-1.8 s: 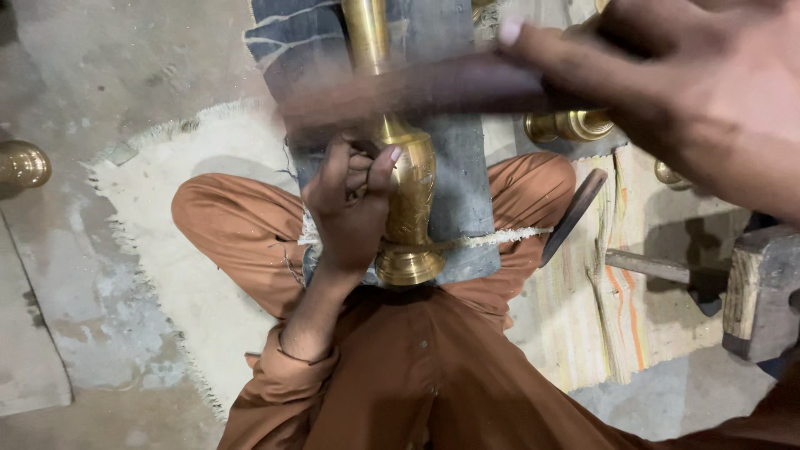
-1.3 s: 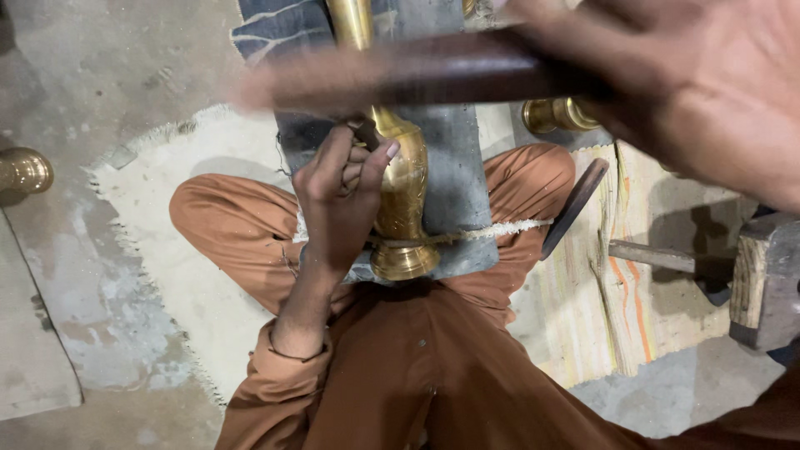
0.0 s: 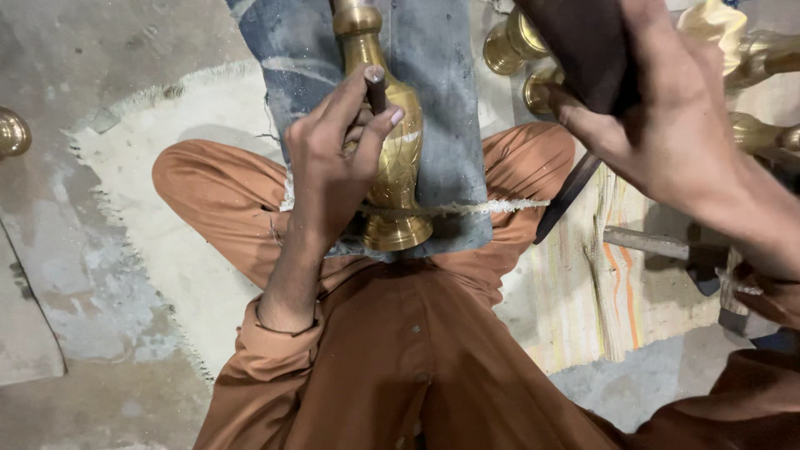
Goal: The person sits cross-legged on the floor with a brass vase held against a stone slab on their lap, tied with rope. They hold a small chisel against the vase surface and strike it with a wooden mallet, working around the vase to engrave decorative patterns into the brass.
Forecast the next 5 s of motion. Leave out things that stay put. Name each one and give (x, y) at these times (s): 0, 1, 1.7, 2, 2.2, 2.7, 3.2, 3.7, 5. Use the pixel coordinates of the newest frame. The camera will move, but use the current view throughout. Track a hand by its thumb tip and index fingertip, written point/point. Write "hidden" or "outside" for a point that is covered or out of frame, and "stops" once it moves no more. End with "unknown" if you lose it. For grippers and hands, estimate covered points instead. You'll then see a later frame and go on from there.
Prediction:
small dark metal chisel: (376, 94) (381, 96) (383, 98) (385, 107) (385, 119) (383, 123) hidden hidden (382, 67)
flat dark wooden mallet stick: (581, 37) (588, 47) (585, 52) (457, 53) (439, 74) (568, 67) (430, 100) (431, 122) (614, 63)
left hand: (387, 108)/(375, 68) (390, 113)/(380, 77) (396, 112)/(382, 70) (397, 120)/(385, 107) (392, 128)/(380, 126) (393, 135)/(382, 111) (382, 150)/(370, 137) (394, 162)/(375, 161) (400, 99)/(380, 29)
right hand: (572, 101)/outside (576, 96)/(592, 11) (591, 103)/(613, 47) (575, 107)/(593, 33) (585, 118)/(626, 49) (548, 85)/(546, 6) (567, 133)/(565, 68) (558, 116)/(547, 58) (547, 143)/(583, 102)

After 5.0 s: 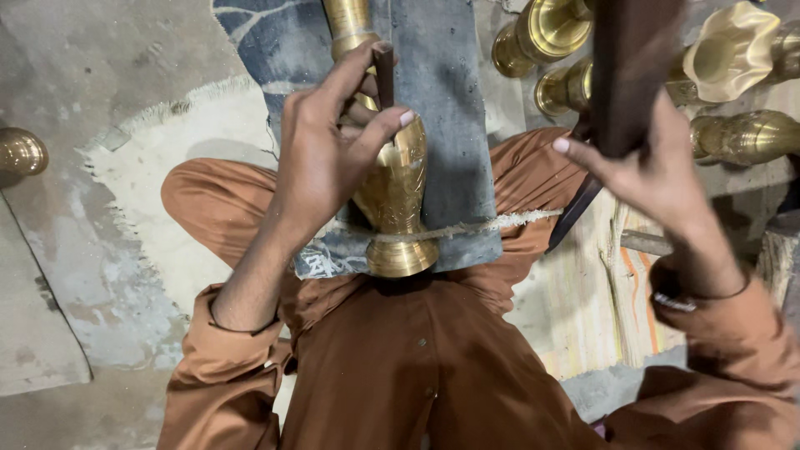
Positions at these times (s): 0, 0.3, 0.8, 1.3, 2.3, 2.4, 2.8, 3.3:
small dark metal chisel: (385, 80) (386, 84) (393, 87) (396, 84) (446, 128) (446, 141) (441, 169) (449, 156)
flat dark wooden mallet stick: (631, 63) (627, 29) (576, 31) (693, 22) (532, 130) (609, 140) (562, 203) (551, 172)
left hand: (404, 111)/(382, 41) (404, 118)/(384, 47) (409, 122)/(397, 56) (407, 120)/(393, 52) (429, 157)/(474, 117) (428, 166)/(478, 136) (418, 188)/(476, 176) (428, 175)/(488, 156)
right hand: (560, 147)/(598, 104) (585, 84)/(632, 14) (568, 91)/(589, 14) (623, 52)/(649, 31) (511, 181)/(560, 140) (522, 189)/(575, 165) (507, 218)/(575, 209) (500, 213)/(562, 188)

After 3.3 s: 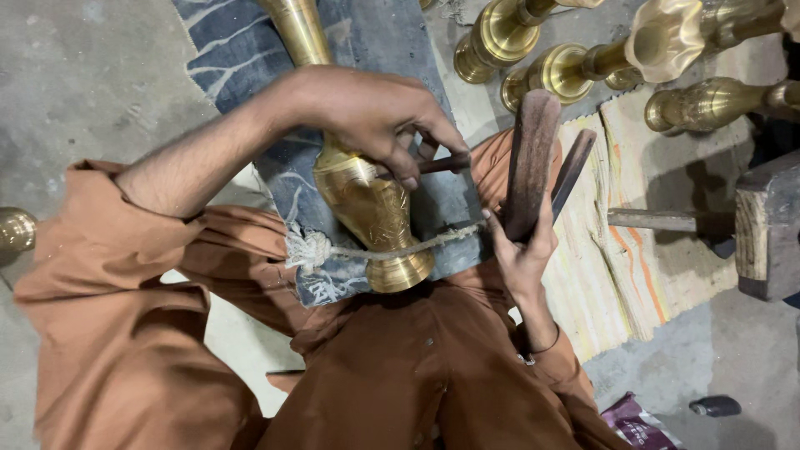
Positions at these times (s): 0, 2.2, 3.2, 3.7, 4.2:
small dark metal chisel: (430, 166) (338, 142) (342, 120) (335, 126) (329, 113)
flat dark wooden mallet stick: (530, 165) (434, 28) (585, 24) (512, 36) (563, 48)
left hand: (413, 188)/(467, 160) (360, 148)/(327, 111) (363, 142)/(332, 85) (360, 145)/(320, 95) (362, 134)/(338, 80)
right hand: (489, 212)/(543, 179) (506, 81)/outside (558, 56)/(552, 20) (513, 93)/(506, 16) (551, 99)/(583, 21)

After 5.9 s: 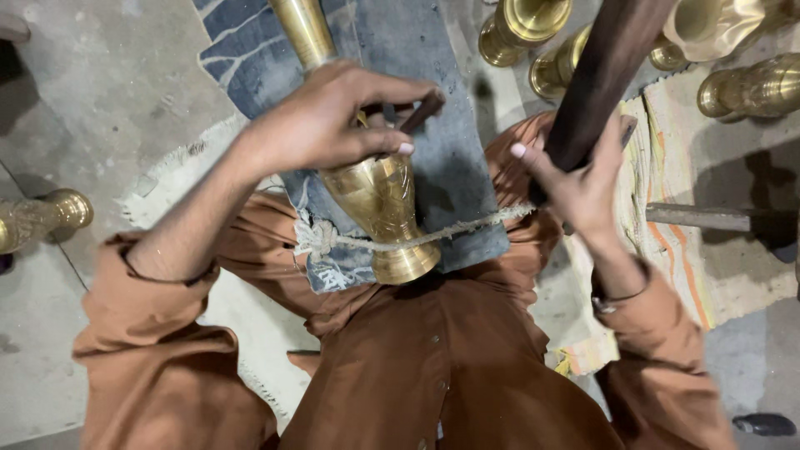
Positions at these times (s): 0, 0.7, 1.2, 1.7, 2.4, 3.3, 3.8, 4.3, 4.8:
small dark metal chisel: (416, 119) (326, 105) (358, 113) (374, 120) (410, 119) (435, 162) (431, 187) (342, 104) (357, 119)
flat dark wooden mallet stick: (600, 75) (528, 38) (464, 35) (503, 55) (561, 85) (520, 189) (489, 202) (561, 112) (464, 43)
left hand: (413, 152)/(438, 90) (357, 119)/(325, 68) (379, 134)/(338, 79) (388, 137)/(369, 93) (412, 151)/(416, 97) (412, 182)/(469, 161) (405, 190)/(439, 191) (370, 115)/(354, 76) (382, 134)/(354, 78)
right hand: (519, 150)/(577, 87) (538, 108)/(549, 3) (597, 50)/(571, 9) unknown

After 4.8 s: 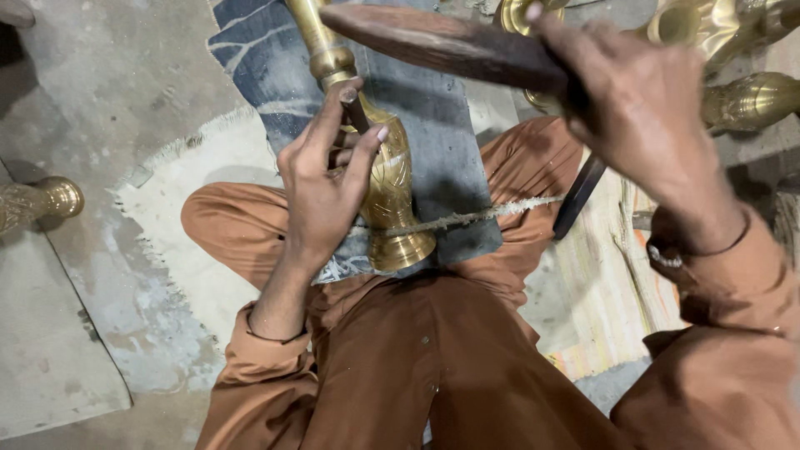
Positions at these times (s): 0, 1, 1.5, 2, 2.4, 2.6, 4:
small dark metal chisel: (358, 115) (399, 121) (401, 120) (408, 128) (406, 119) (379, 93) (369, 127)
flat dark wooden mallet stick: (462, 48) (561, 69) (538, 97) (651, 54) (498, 98) (488, 96) (416, 60)
left hand: (381, 131)/(356, 75) (411, 141)/(413, 94) (410, 148)/(411, 97) (414, 151)/(420, 101) (419, 134)/(424, 80) (399, 127)/(384, 47) (389, 139)/(371, 111)
right hand: (547, 94)/(546, 32) (518, 128)/(561, 34) (523, 135)/(571, 49) (551, 122)/(598, 73) (522, 160)/(547, 95) (525, 157)/(535, 86) (565, 75)/(538, 6)

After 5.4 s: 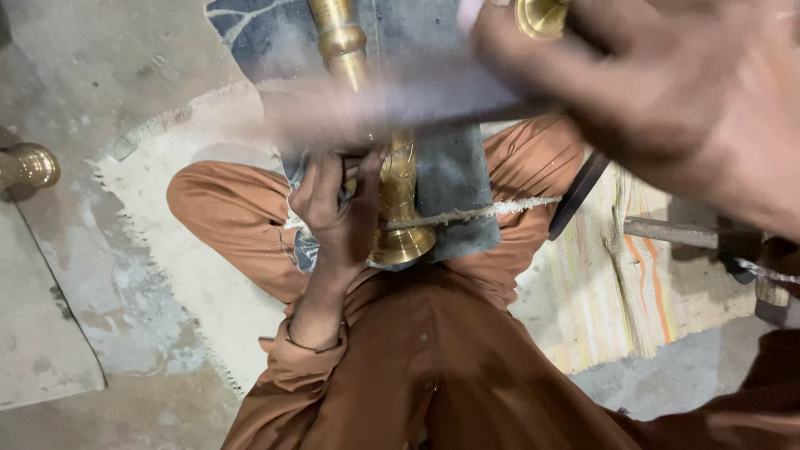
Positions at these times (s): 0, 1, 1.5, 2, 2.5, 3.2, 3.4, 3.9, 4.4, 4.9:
small dark metal chisel: (370, 144) (429, 127) (416, 130) (412, 135) (373, 140) (346, 193) (348, 193) (355, 173) (363, 117) (422, 137)
flat dark wooden mallet stick: (394, 106) (544, 147) (605, 92) (505, 121) (558, 64) (341, 109) (365, 143) (410, 126) (480, 92) (509, 111)
left hand: (376, 149)/(355, 129) (417, 159)/(453, 116) (415, 155)/(436, 104) (411, 157)/(429, 115) (389, 149)/(378, 118) (365, 156)/(338, 147) (364, 166)/(349, 151) (378, 154)/(355, 143) (386, 130)/(374, 99) (420, 159)/(444, 112)
right hand: (558, 82)/(518, 13) (523, 181)/(553, 156) (529, 162)/(583, 110) (527, 164)/(580, 112) (556, 117)/(556, 33) (593, 91)/(530, 37) (572, 93)/(507, 58) (554, 103)/(525, 37) (608, 123)/(582, 50) (536, 178)/(563, 120)

